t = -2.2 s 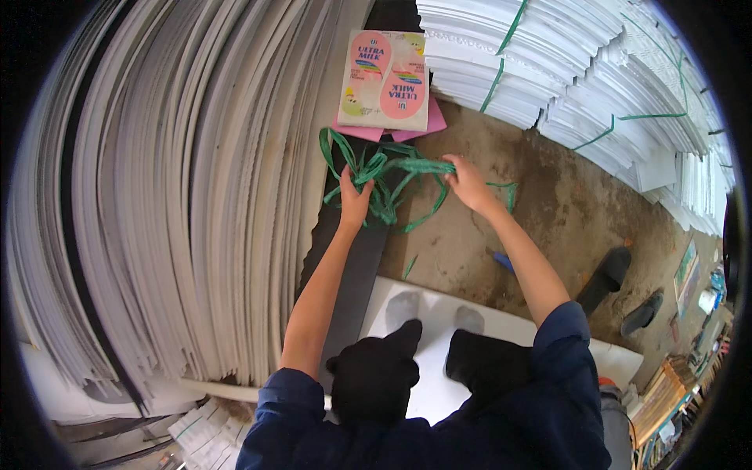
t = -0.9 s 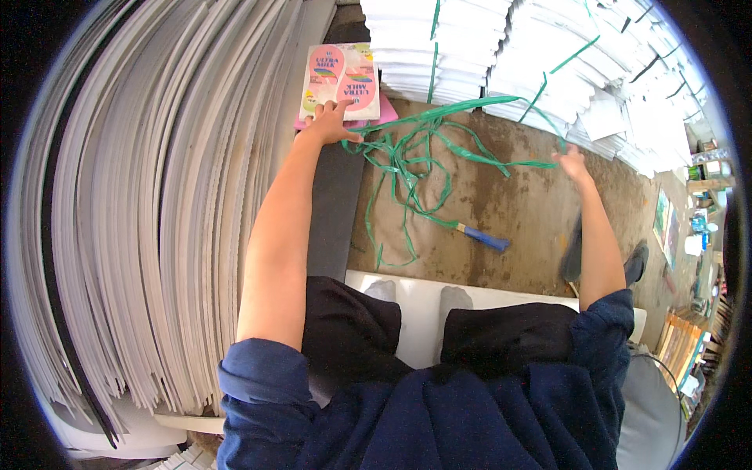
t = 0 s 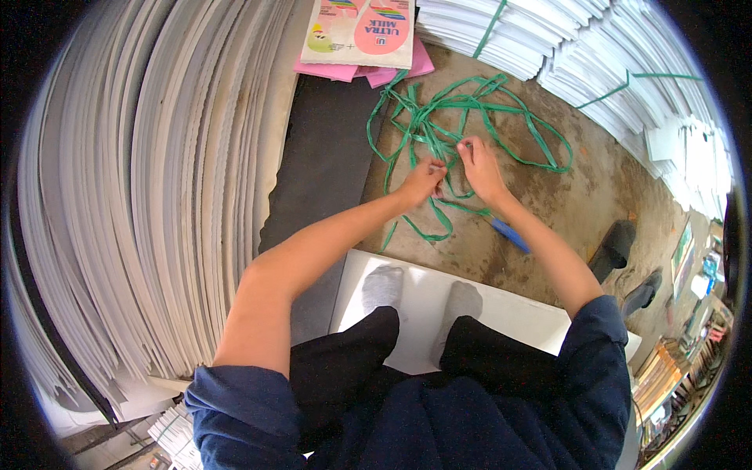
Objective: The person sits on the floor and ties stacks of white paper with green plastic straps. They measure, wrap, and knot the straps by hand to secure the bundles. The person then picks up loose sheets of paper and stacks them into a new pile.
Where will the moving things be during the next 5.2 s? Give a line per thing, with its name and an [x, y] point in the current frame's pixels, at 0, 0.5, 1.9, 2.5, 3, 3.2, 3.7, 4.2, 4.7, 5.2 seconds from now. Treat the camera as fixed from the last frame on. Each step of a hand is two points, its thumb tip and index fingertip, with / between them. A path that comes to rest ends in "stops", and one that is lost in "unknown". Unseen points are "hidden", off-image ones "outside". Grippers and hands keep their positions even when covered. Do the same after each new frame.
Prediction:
tangle of green plastic strap: [435, 117] [435, 117] [266, 111] [285, 123] stops
single green plastic strap: [437, 206] [505, 202] [640, 184] [542, 125] [657, 129] [663, 119] [645, 151] [610, 154] [527, 169] [474, 206]
left hand: [450, 177]/[445, 172] [503, 164]/[502, 152] [223, 108]/[187, 81] outside/[543, 3] [603, 140]/[591, 123] [612, 127]/[600, 107] [618, 106]/[604, 93] [515, 7]/[518, 19] [282, 113]/[272, 114] [391, 143]/[413, 106]
right hand: [458, 157]/[468, 140] [498, 184]/[494, 164] [657, 34]/[630, 7] [566, 147]/[563, 129] [652, 111]/[645, 87] [651, 116]/[648, 86] [646, 125]/[660, 81] [668, 124]/[678, 99] [646, 215]/[656, 192] [560, 179]/[566, 171]

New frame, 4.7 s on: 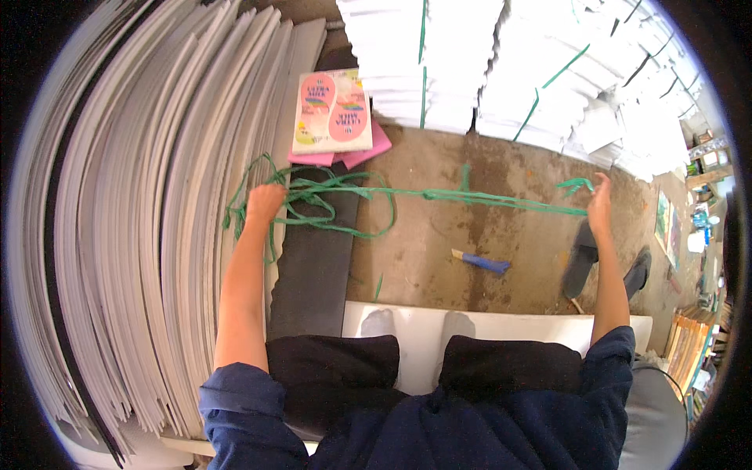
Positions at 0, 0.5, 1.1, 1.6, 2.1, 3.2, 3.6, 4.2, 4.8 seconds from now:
single green plastic strap: [470, 197] [442, 243] [435, 231] [450, 210] [449, 225] [440, 244] [421, 255] [432, 271] [429, 266]
left hand: [284, 194]/[276, 195] [368, 207]/[380, 175] [411, 237]/[408, 232] [425, 224]/[421, 219] [409, 210]/[412, 223] [434, 175]/[452, 184] [399, 158]/[412, 174] [441, 215]/[433, 221] [444, 208]/[436, 220]
right hand: [599, 198]/[599, 174] [511, 201]/[516, 193] [423, 238]/[421, 236] [434, 220]/[435, 220] [469, 210]/[464, 213] [464, 233]/[466, 232] [443, 278]/[444, 276] [482, 203]/[483, 183] [475, 201]/[479, 184]

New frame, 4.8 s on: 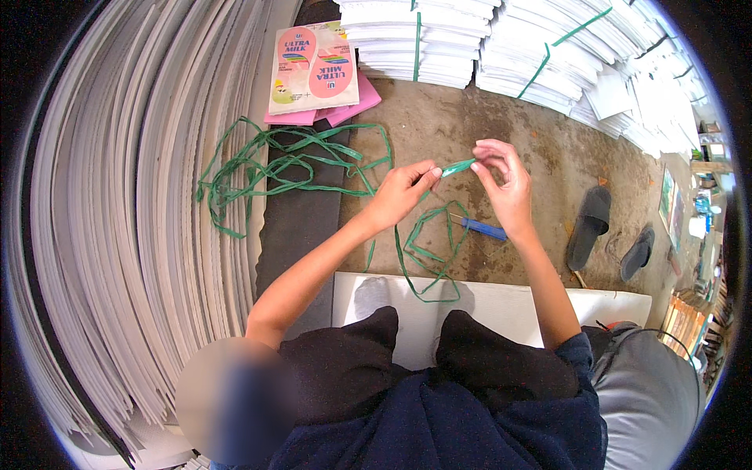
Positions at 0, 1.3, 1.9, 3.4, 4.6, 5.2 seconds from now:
left hand: [440, 173]/[429, 186] [449, 165]/[449, 160] [439, 175]/[446, 184] [498, 53]/[482, 41] [506, 23]/[512, 20] [502, 24]/[498, 30]
right hand: [476, 165]/[480, 146] [458, 176]/[465, 173] [455, 176]/[465, 155] [515, 46]/[547, 36] [546, 31]/[587, 21] [553, 28]/[602, 23]

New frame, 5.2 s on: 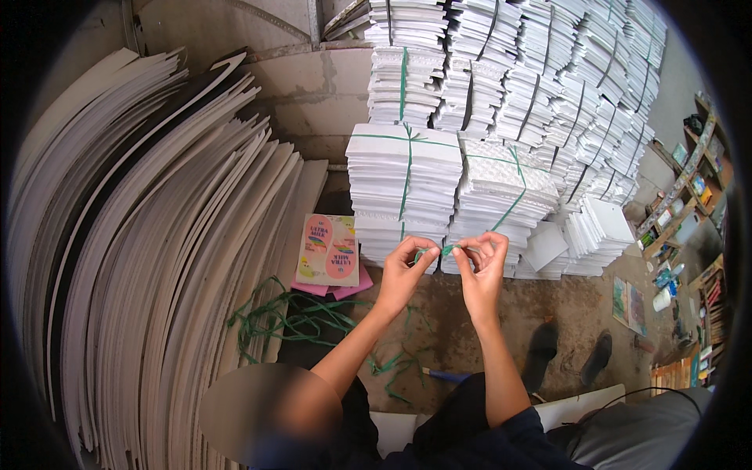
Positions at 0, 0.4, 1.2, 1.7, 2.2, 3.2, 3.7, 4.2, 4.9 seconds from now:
single green plastic strap: [394, 358] [392, 359] [393, 354] [393, 351] [389, 355] [402, 325] [439, 277] [471, 327] [479, 339]
left hand: [435, 252]/[435, 253] [434, 252]/[431, 260] [419, 256]/[406, 270] [412, 248]/[408, 269] [410, 265]/[411, 279] [423, 271]/[418, 272] [309, 252]/[299, 249] [346, 281]/[340, 277] [334, 305]/[327, 313]
right hand: [455, 250]/[480, 237] [444, 257]/[464, 239] [432, 273]/[452, 250] [438, 267]/[457, 258] [453, 260]/[467, 258] [426, 281]/[422, 284] [533, 270]/[527, 263] [533, 306]/[543, 304] [536, 331]/[533, 332]

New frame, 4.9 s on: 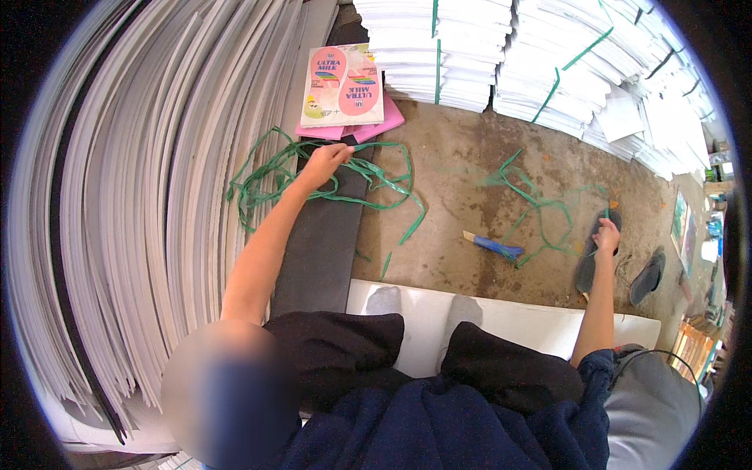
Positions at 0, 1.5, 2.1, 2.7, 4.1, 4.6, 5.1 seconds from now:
single green plastic strap: [538, 206] [528, 214] [520, 217] [531, 209] [506, 203] [515, 195] [536, 193]
left hand: [353, 149]/[345, 161] [401, 194]/[405, 187] [374, 179]/[378, 152] [495, 217]/[492, 207] [334, 142]/[330, 145] [354, 151]/[343, 142] [490, 225]/[496, 197]
right hand: [604, 218]/[600, 217] [565, 241]/[578, 229] [538, 200]/[537, 195] [545, 263]/[543, 258] [536, 217]/[536, 216] [552, 212]/[552, 209] [581, 190]/[579, 182]

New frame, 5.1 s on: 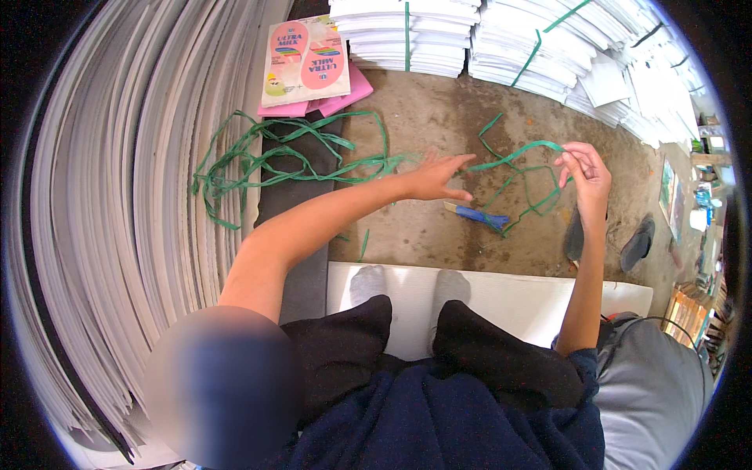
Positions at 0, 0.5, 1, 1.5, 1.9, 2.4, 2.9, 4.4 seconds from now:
tangle of green plastic strap: [268, 161] [268, 161] [268, 161] [268, 161] [268, 161] [265, 164] [215, 183] [208, 185]
single green plastic strap: [517, 159] [508, 159] [502, 179] [504, 174] [507, 170] [509, 172] [517, 113] [505, 78]
left hand: [469, 195]/[472, 164] [380, 140]/[373, 156] [404, 171]/[400, 174] [411, 197]/[405, 204] [372, 169]/[369, 158] [373, 179]/[369, 170] outside [475, 46]/[459, 40]
right hand: [567, 154]/[564, 146] [602, 180]/[602, 179] [568, 189]/[579, 181] [419, 203]/[418, 195] [435, 188]/[436, 188] [440, 191]/[439, 198] [494, 15]/[478, 32] outside/[482, 2]

